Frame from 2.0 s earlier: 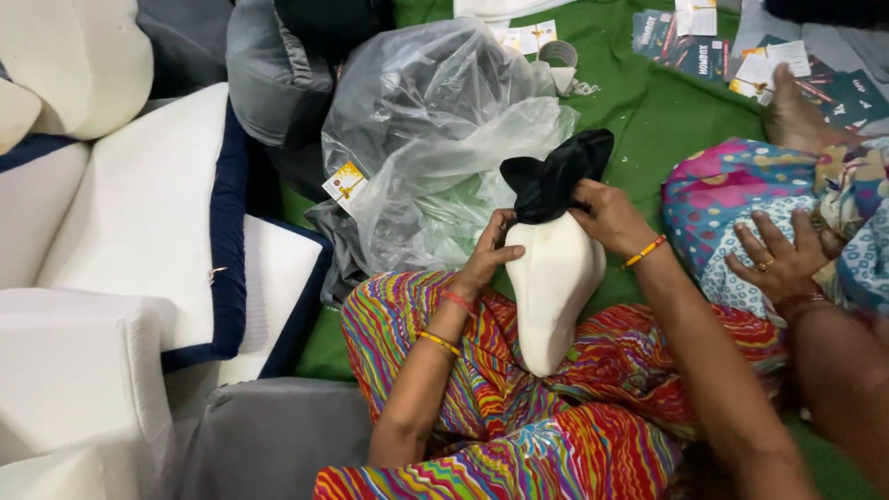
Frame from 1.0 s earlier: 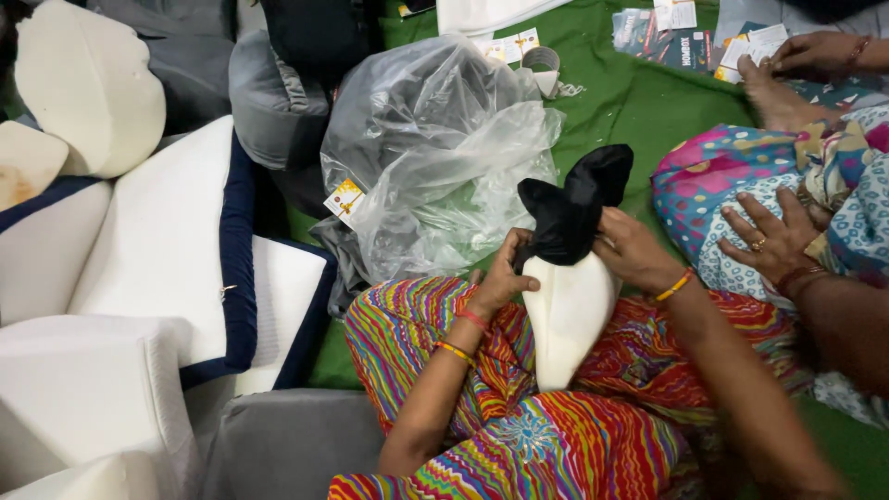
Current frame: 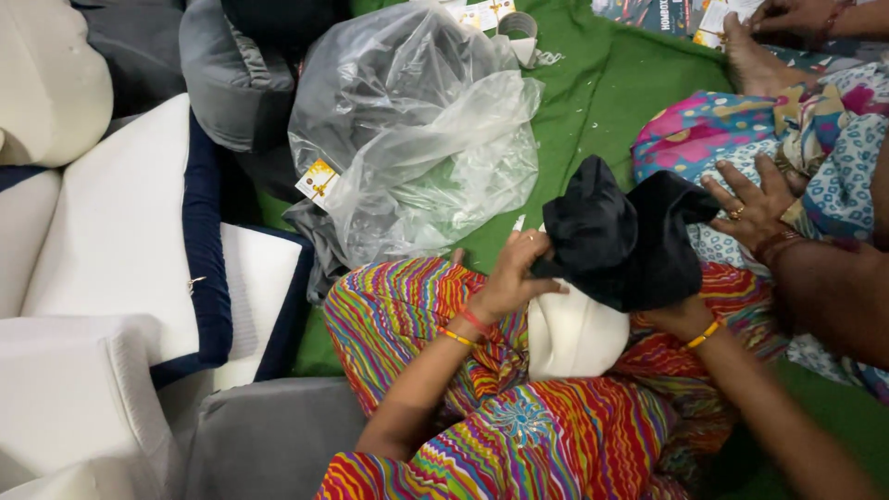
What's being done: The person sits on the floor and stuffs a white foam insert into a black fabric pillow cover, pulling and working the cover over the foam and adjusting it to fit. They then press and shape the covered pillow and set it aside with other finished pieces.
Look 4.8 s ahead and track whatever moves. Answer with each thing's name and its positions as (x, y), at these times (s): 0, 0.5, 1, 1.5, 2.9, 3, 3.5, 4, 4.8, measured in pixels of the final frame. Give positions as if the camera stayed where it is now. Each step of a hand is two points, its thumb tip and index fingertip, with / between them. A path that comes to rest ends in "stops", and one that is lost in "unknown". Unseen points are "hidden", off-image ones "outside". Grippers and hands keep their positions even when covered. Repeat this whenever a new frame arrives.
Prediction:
white contoured foam insert: (578, 326) (570, 271) (563, 295) (573, 283) (552, 259) (548, 255) (504, 250) (502, 237) (551, 219)
black fabric pillow cover: (625, 239) (617, 186) (611, 211) (621, 198) (609, 183) (607, 175) (489, 162) (466, 153) (521, 125)
left hand: (565, 295)/(549, 261) (562, 215)/(550, 205) (536, 267)/(539, 231) (566, 233)/(549, 212) (560, 210)/(538, 191) (550, 199)/(536, 179) (421, 200)/(415, 177) (517, 174)/(509, 164) (510, 161)/(516, 155)
right hand: (625, 298)/(625, 258) (602, 218)/(612, 194) (620, 264)/(621, 214) (608, 232)/(619, 200) (589, 221)/(599, 199) (585, 209)/(598, 187) (475, 260)/(473, 223) (555, 233)/(557, 225) (536, 259)/(563, 221)

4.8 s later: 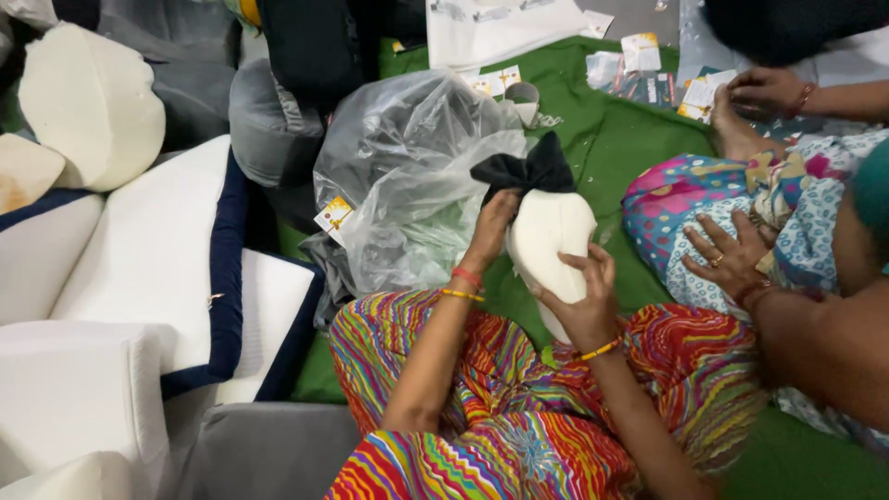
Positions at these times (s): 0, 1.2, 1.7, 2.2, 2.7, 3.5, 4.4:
white contoured foam insert: (553, 254) (550, 293) (556, 309) (551, 293) (544, 296) (549, 292) (554, 299)
black fabric pillow cover: (528, 168) (579, 213) (567, 220) (567, 209) (564, 219) (559, 207) (551, 208)
left hand: (517, 200)/(523, 195) (564, 257)/(550, 224) (553, 277)/(550, 240) (551, 244)/(543, 217) (553, 257)/(537, 231) (550, 237)/(537, 220) (543, 264)/(533, 230)
right hand: (539, 289)/(565, 255) (590, 290)/(589, 247) (593, 296)/(590, 247) (585, 270)/(591, 252) (582, 282)/(585, 263) (583, 256)/(596, 248) (577, 246)/(595, 244)

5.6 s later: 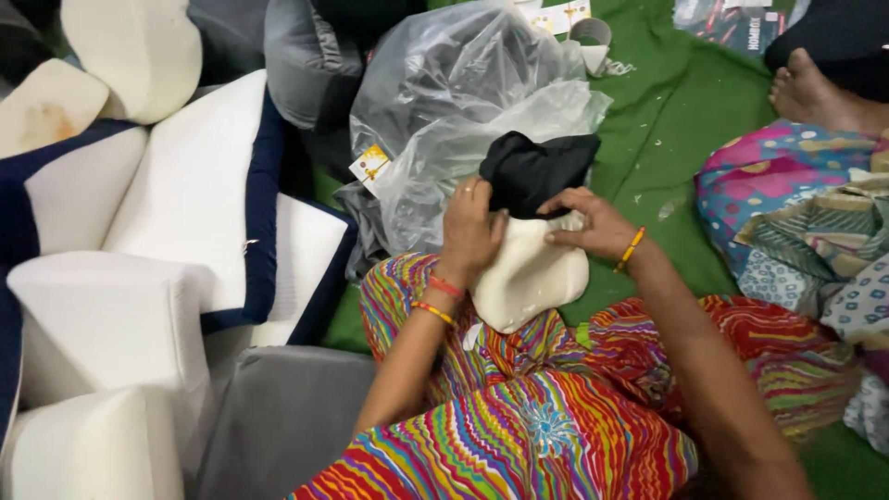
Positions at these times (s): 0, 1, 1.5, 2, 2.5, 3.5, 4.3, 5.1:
white contoured foam insert: (529, 268) (533, 246) (538, 246) (575, 236) (579, 260) (530, 252) (548, 310) (619, 357)
black fabric pillow cover: (536, 171) (505, 160) (532, 157) (591, 126) (590, 164) (528, 158) (586, 215) (629, 236)
left hand: (496, 209)/(486, 185) (474, 208)/(470, 194) (545, 186)/(532, 171) (579, 167)/(547, 153) (608, 215)/(568, 185) (501, 221)/(496, 192) (538, 266)/(536, 237) (580, 312)/(574, 270)
right hand: (552, 239)/(549, 207) (496, 223)/(490, 210) (579, 232)/(587, 234) (614, 216)/(635, 194) (642, 213)/(645, 210) (564, 194)/(552, 190) (589, 263)/(613, 259) (666, 287)/(656, 271)

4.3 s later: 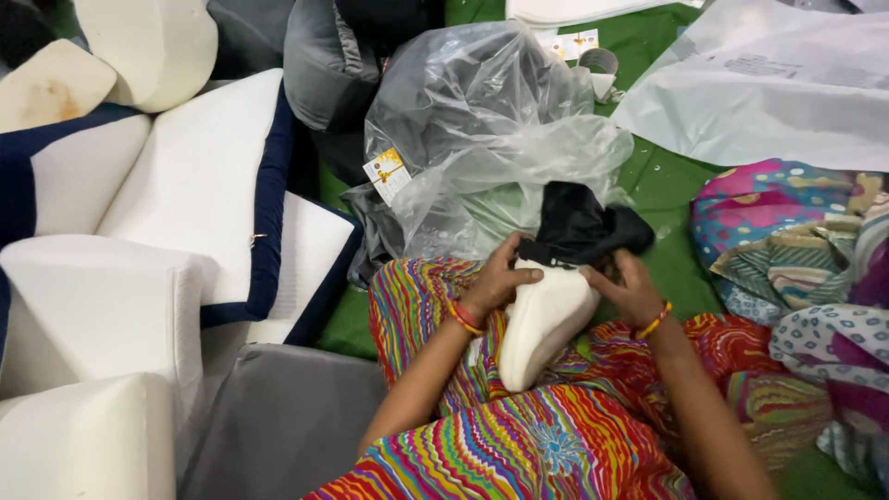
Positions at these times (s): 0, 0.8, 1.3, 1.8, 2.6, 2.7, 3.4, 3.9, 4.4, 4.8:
white contoured foam insert: (545, 317) (614, 364) (597, 388) (615, 378) (615, 391) (617, 400) (619, 398) (598, 353) (623, 385) (607, 380)
black fabric pillow cover: (586, 228) (628, 249) (588, 285) (625, 274) (652, 296) (659, 306) (647, 298) (640, 260) (658, 281) (636, 277)
left hand: (539, 273)/(538, 245) (581, 317)/(576, 277) (559, 357)/(541, 314) (572, 351)/(568, 299) (596, 347)/(584, 305) (586, 357)/(586, 314) (589, 333)/(580, 311) (578, 295)/(573, 275) (613, 341)/(591, 299) (581, 275)/(580, 253)
right hand: (585, 274)/(609, 272) (659, 300)/(650, 285) (602, 334)/(623, 317) (652, 347)/(631, 302) (663, 355)/(657, 329) (673, 372)/(669, 338) (659, 357)/(651, 323) (638, 311)/(651, 294) (756, 326)/(766, 325) (649, 304)/(673, 305)

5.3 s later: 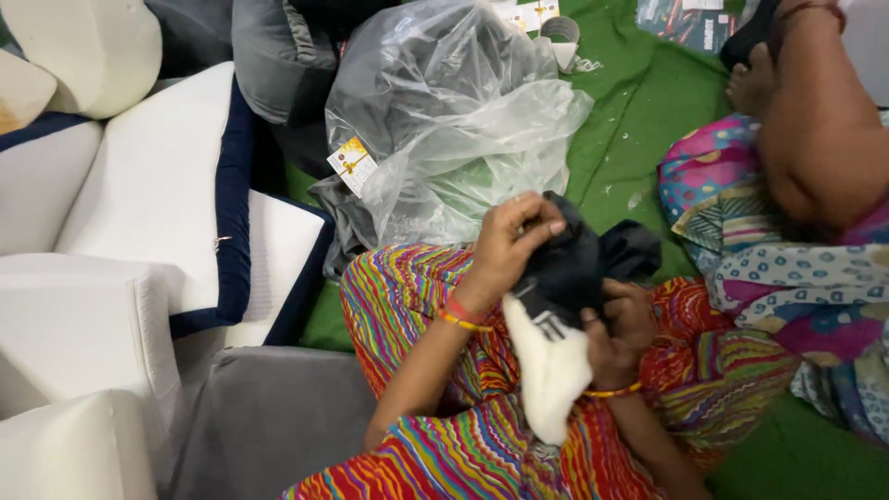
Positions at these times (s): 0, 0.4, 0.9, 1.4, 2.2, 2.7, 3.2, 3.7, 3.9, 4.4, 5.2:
white contoured foam insert: (550, 358) (539, 354) (533, 349) (545, 350) (518, 364) (567, 377) (541, 350) (541, 350) (546, 359) (542, 375) (527, 302)
black fabric pillow cover: (576, 261) (562, 249) (580, 248) (595, 245) (568, 262) (584, 267) (580, 282) (588, 271) (594, 286) (591, 310) (512, 224)
left hand: (559, 228)/(557, 225) (546, 223)/(526, 201) (578, 221)/(561, 210) (554, 271)/(547, 251) (539, 236)/(518, 220) (550, 231)/(544, 237) (549, 212)/(535, 218) (557, 283)/(552, 253) (565, 298)/(562, 282) (585, 330)/(541, 314) (467, 249)/(466, 236)
right hand: (593, 310)/(607, 313) (560, 283)/(574, 282) (551, 276)/(560, 260) (575, 283)/(584, 283) (540, 310)/(560, 326) (600, 263)/(598, 178) (574, 260)/(615, 233) (628, 238)/(631, 231) (617, 247)/(626, 238) (610, 277)/(613, 257) (617, 278)/(626, 271)

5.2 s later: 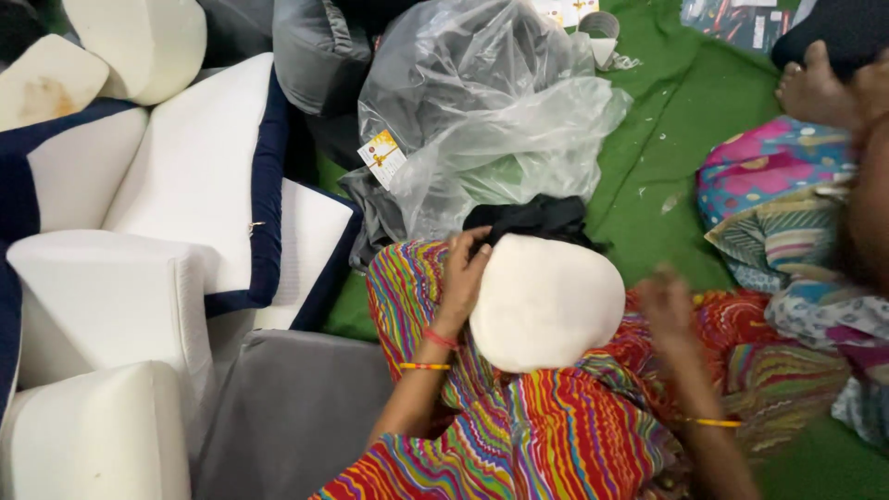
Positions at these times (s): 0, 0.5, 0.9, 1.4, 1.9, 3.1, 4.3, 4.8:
white contoured foam insert: (546, 301) (602, 243) (599, 303) (575, 316) (580, 312) (586, 249) (470, 219) (483, 202)
black fabric pillow cover: (535, 222) (552, 287) (552, 287) (598, 208) (585, 205) (578, 156) (438, 148) (409, 132)
left hand: (489, 246)/(488, 233) (455, 201)/(501, 171) (557, 273)/(548, 294) (556, 239)/(561, 235) (554, 232)/(555, 241) (560, 222)/(564, 204) (445, 175)/(446, 156) (449, 182)/(441, 154)
right hand: (639, 283)/(648, 276) (730, 246)/(709, 212) (660, 275)/(646, 229) (612, 319)/(611, 308) (572, 299)/(603, 234) (624, 224)/(629, 188) (515, 190)/(506, 162) (501, 157)/(495, 146)

